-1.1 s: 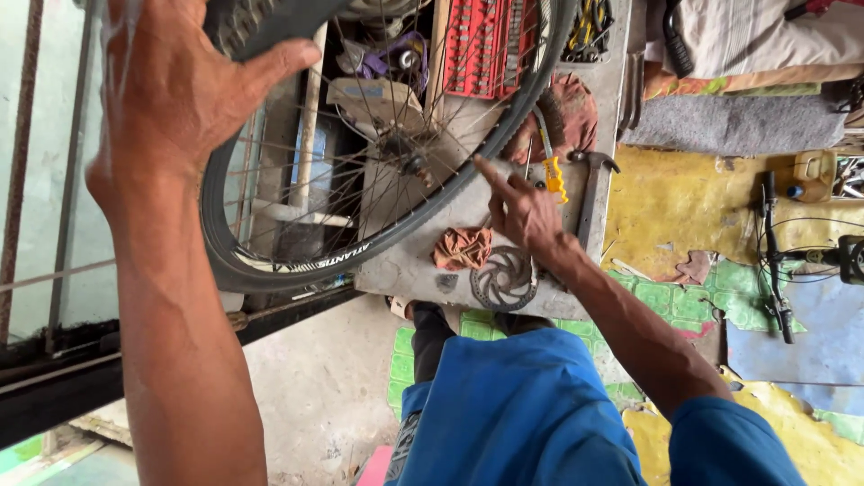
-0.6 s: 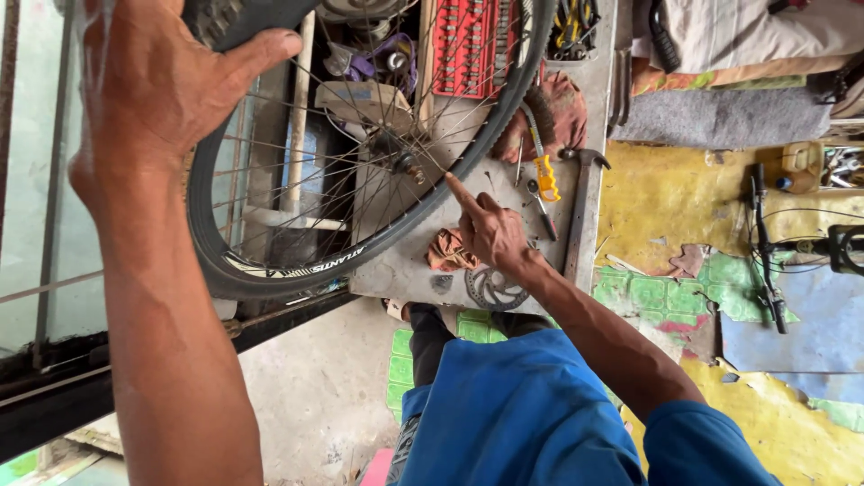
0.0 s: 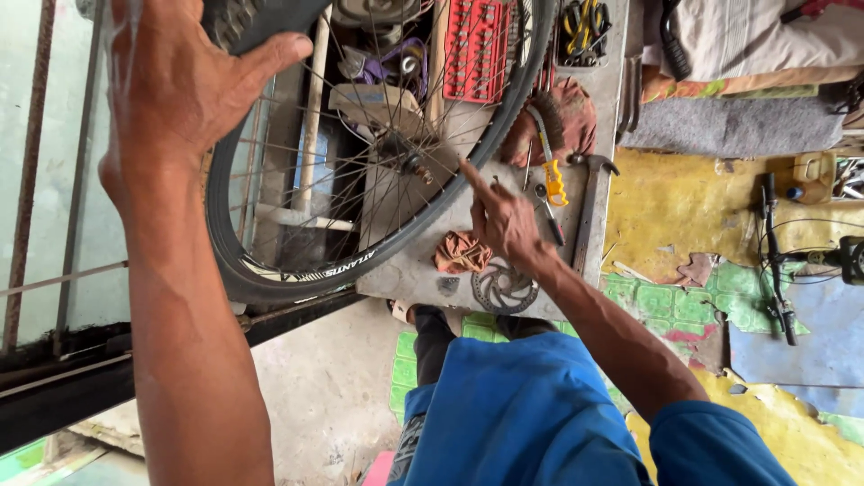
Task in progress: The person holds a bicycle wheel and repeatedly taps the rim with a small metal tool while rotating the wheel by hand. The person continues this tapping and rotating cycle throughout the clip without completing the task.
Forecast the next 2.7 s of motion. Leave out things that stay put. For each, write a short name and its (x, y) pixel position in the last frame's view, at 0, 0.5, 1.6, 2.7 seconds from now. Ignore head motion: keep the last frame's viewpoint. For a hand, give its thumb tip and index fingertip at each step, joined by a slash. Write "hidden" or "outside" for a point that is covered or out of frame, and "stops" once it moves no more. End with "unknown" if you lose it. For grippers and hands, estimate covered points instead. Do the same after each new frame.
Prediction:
bicycle wheel with black tire: (381, 128) (387, 131) (370, 145) (382, 116)
wooden-handled screwdriver: (458, 158) (455, 209) (527, 203) (514, 215)
left hand: (291, 58)/outside (320, 54)/outside (359, 51)/outside (336, 86)/outside
right hand: (477, 196)/(465, 157) (474, 247)/(466, 209) (512, 216)/(533, 184) (505, 243)/(500, 241)

